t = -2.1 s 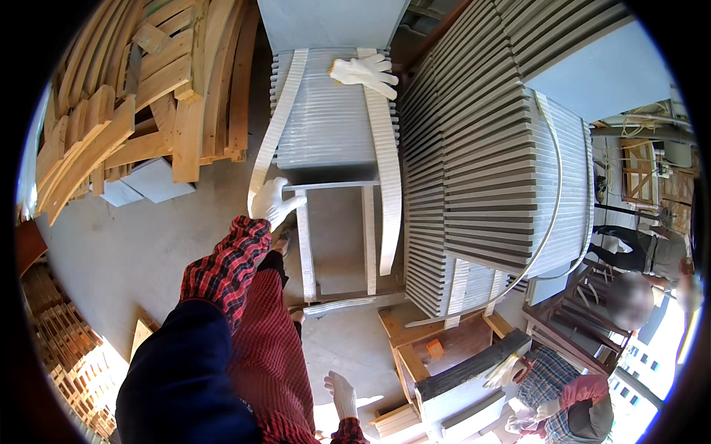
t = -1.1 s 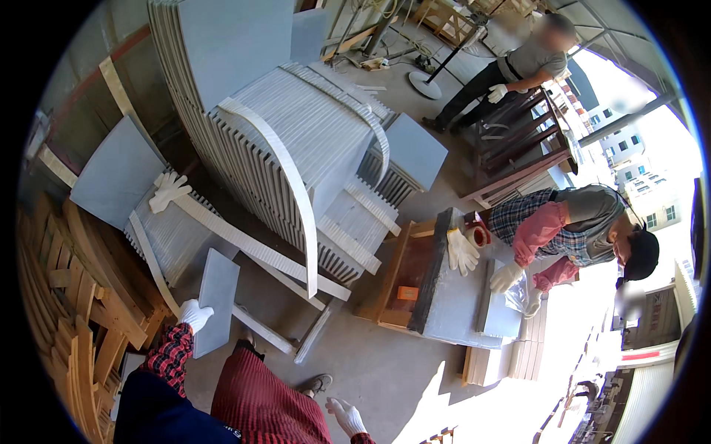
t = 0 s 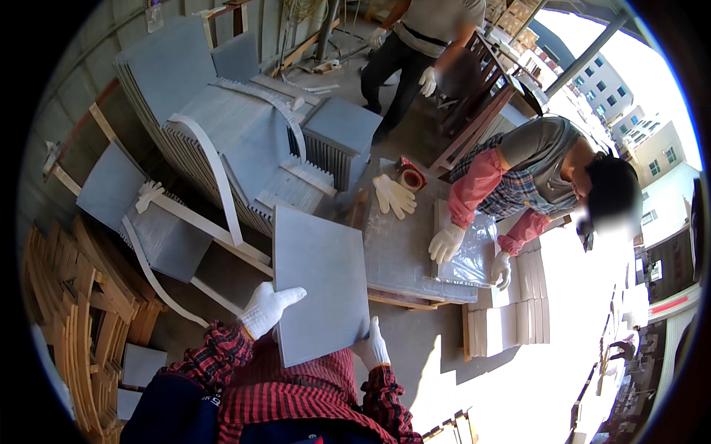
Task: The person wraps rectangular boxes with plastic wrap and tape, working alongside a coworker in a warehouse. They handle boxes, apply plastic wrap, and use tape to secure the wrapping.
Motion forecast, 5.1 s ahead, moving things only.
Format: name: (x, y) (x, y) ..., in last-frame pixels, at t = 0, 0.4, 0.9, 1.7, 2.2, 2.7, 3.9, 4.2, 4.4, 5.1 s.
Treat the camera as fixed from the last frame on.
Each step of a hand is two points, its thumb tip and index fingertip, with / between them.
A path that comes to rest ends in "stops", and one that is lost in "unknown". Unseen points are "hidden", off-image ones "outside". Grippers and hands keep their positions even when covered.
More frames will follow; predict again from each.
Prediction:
gray stone tile: (320, 286) (359, 261) (374, 251) (379, 257) (376, 249) (376, 263) (372, 273) (379, 269) (378, 267) (360, 270)
loose white work glove: (393, 195) (393, 195) (390, 193) (356, 197) (380, 238) (364, 219) (359, 231) (375, 284) (384, 295) (379, 294)
left hand: (300, 295)/(302, 294) (353, 273)/(345, 277) (374, 260)/(362, 266) (354, 241)/(336, 237) (356, 246)/(334, 233) (358, 254)/(335, 240) (364, 261)/(337, 245) (370, 259)/(346, 240) (373, 254)/(350, 236) (344, 255)/(334, 251)
right hand: (374, 320)/(356, 321) (399, 277)/(396, 278) (383, 208)/(388, 196) (356, 222)/(351, 200) (380, 234)/(374, 232) (366, 220)/(362, 210) (365, 241)/(360, 227) (379, 287)/(375, 281) (387, 301)/(386, 294) (382, 306)/(380, 295)

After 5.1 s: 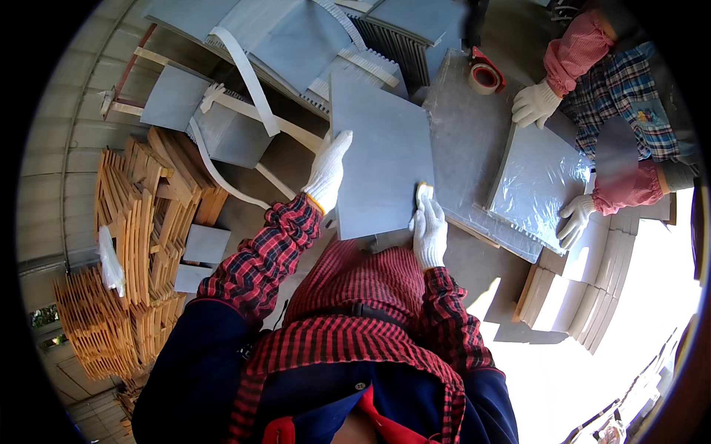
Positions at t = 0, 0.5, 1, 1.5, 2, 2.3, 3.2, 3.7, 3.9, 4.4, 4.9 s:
gray stone tile: (380, 158) (381, 155) (376, 166) (374, 187) (373, 180) (382, 162) (409, 206) (407, 244) (401, 250) (517, 211) (552, 185)
loose white work glove: (422, 200) (459, 121) (450, 130) stops
left hand: (349, 133)/(351, 131) (351, 138)/(347, 135) (353, 170)/(347, 157) (325, 210)/(318, 200) (295, 203)/(295, 194) (317, 192)/(312, 182) (348, 232)/(352, 220) (354, 249)/(367, 240) (345, 222)/(354, 209) (447, 201)/(457, 174) (461, 238)/(473, 219)
right hand: (417, 215)/(418, 200) (448, 144)/(459, 125) (410, 120)/(425, 107) (429, 131)/(432, 127) (448, 122)/(450, 114) (503, 105)/(477, 104) (492, 223)/(481, 192) (415, 280)/(407, 271) (407, 292)/(407, 277) (516, 275)/(515, 261) (559, 229)/(557, 225)

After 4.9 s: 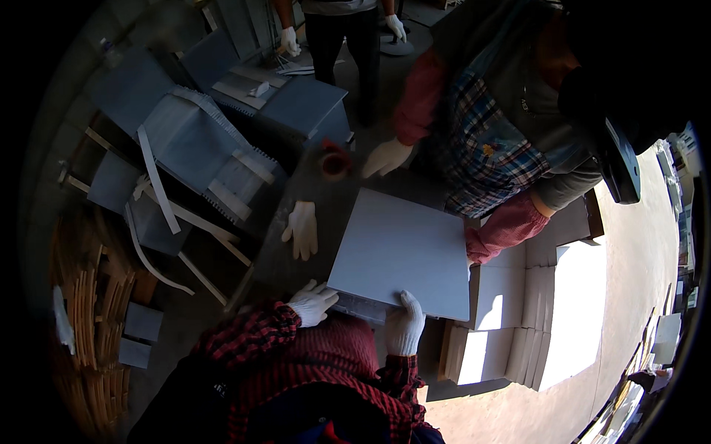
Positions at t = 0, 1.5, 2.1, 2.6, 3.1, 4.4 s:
left hand: (324, 315)/(334, 298) (364, 283)/(341, 272) (365, 283)/(342, 274) (363, 292)/(348, 280) (340, 245)/(345, 239) (346, 271)/(369, 272)
right hand: (405, 296)/(404, 292) (443, 231)/(460, 221) (435, 248)/(455, 242) (409, 277)/(432, 280) (325, 276)/(350, 285) (393, 288)/(384, 273)

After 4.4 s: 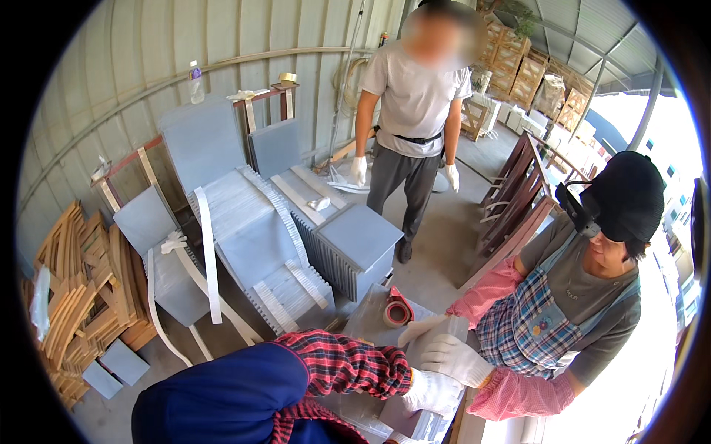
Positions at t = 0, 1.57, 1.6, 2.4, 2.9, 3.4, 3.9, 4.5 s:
plastic-wrapped stack of gray tiles: (431, 377) (432, 372) (433, 373) (428, 378) (426, 376) (417, 380) (413, 384) (428, 376)
left hand: (415, 407)/(438, 409) (420, 406)/(440, 412) (420, 405)/(439, 412) (378, 407)/(403, 390) (258, 411)/(256, 401) outside (331, 410)/(336, 402) outside
right hand: (444, 419)/(432, 406) (442, 431)/(440, 415) (442, 431)/(440, 415) (416, 417)/(450, 410) (420, 409)/(450, 398) (410, 413)/(429, 397) outside outside

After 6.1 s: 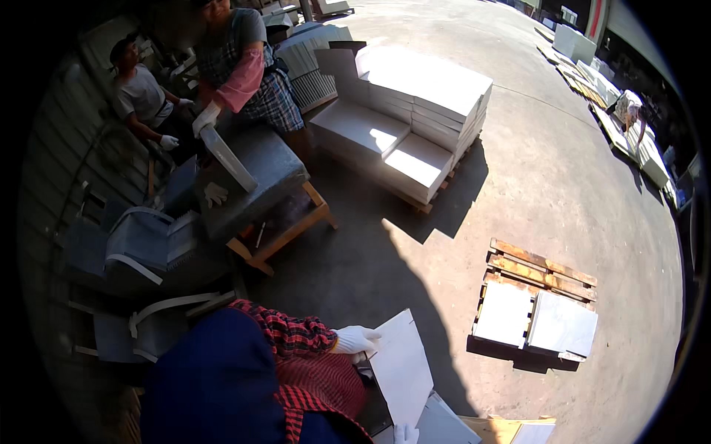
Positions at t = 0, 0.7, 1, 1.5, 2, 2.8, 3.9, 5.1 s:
white cardboard box: (400, 372) (193, 208) (176, 185) (179, 175) (178, 175) (167, 196) (172, 185) (175, 167)
left hand: (375, 347)/(382, 333) (137, 212)/(127, 187) (159, 192)/(163, 182) (164, 178)/(170, 172) (177, 185)/(171, 164) (143, 196)/(152, 197) (161, 206)/(164, 177) (151, 194)/(146, 182)
right hand: (401, 426)/(401, 422) (218, 188)/(224, 182) (204, 161)/(217, 158) (192, 159)/(200, 154) (190, 183)/(186, 160) (200, 171)/(202, 173) (189, 156)/(192, 152) (210, 150)/(217, 140)

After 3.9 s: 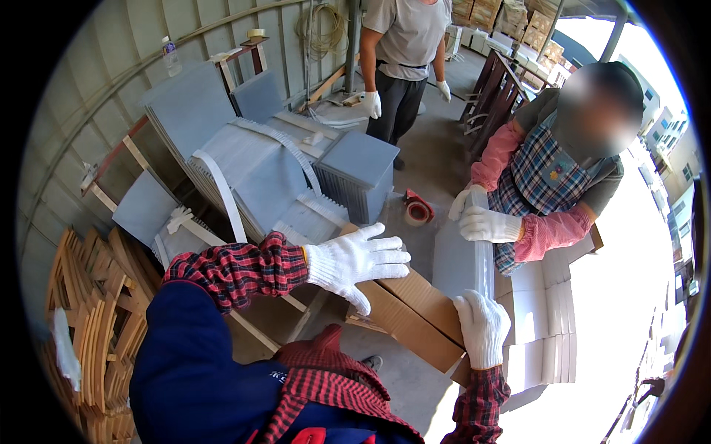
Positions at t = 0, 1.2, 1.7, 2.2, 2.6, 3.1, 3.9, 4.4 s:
white cardboard box: (409, 311) (439, 310) (406, 295) (399, 309) (398, 316) (388, 324) (356, 182) (565, 312)
left hand: (368, 314)/(405, 270) (370, 282)/(377, 251) (354, 277)/(359, 262) (339, 322)/(362, 293) (320, 333)/(330, 320) (372, 318)/(380, 320) (301, 283)/(318, 280) (455, 214)/(469, 214)
right hand: (461, 305)/(466, 300) (486, 349)/(498, 335) (430, 307)/(436, 296) (409, 319)/(430, 289) (383, 321)/(412, 280) (384, 303)/(390, 296) (317, 296)/(350, 261) (499, 405)/(513, 394)

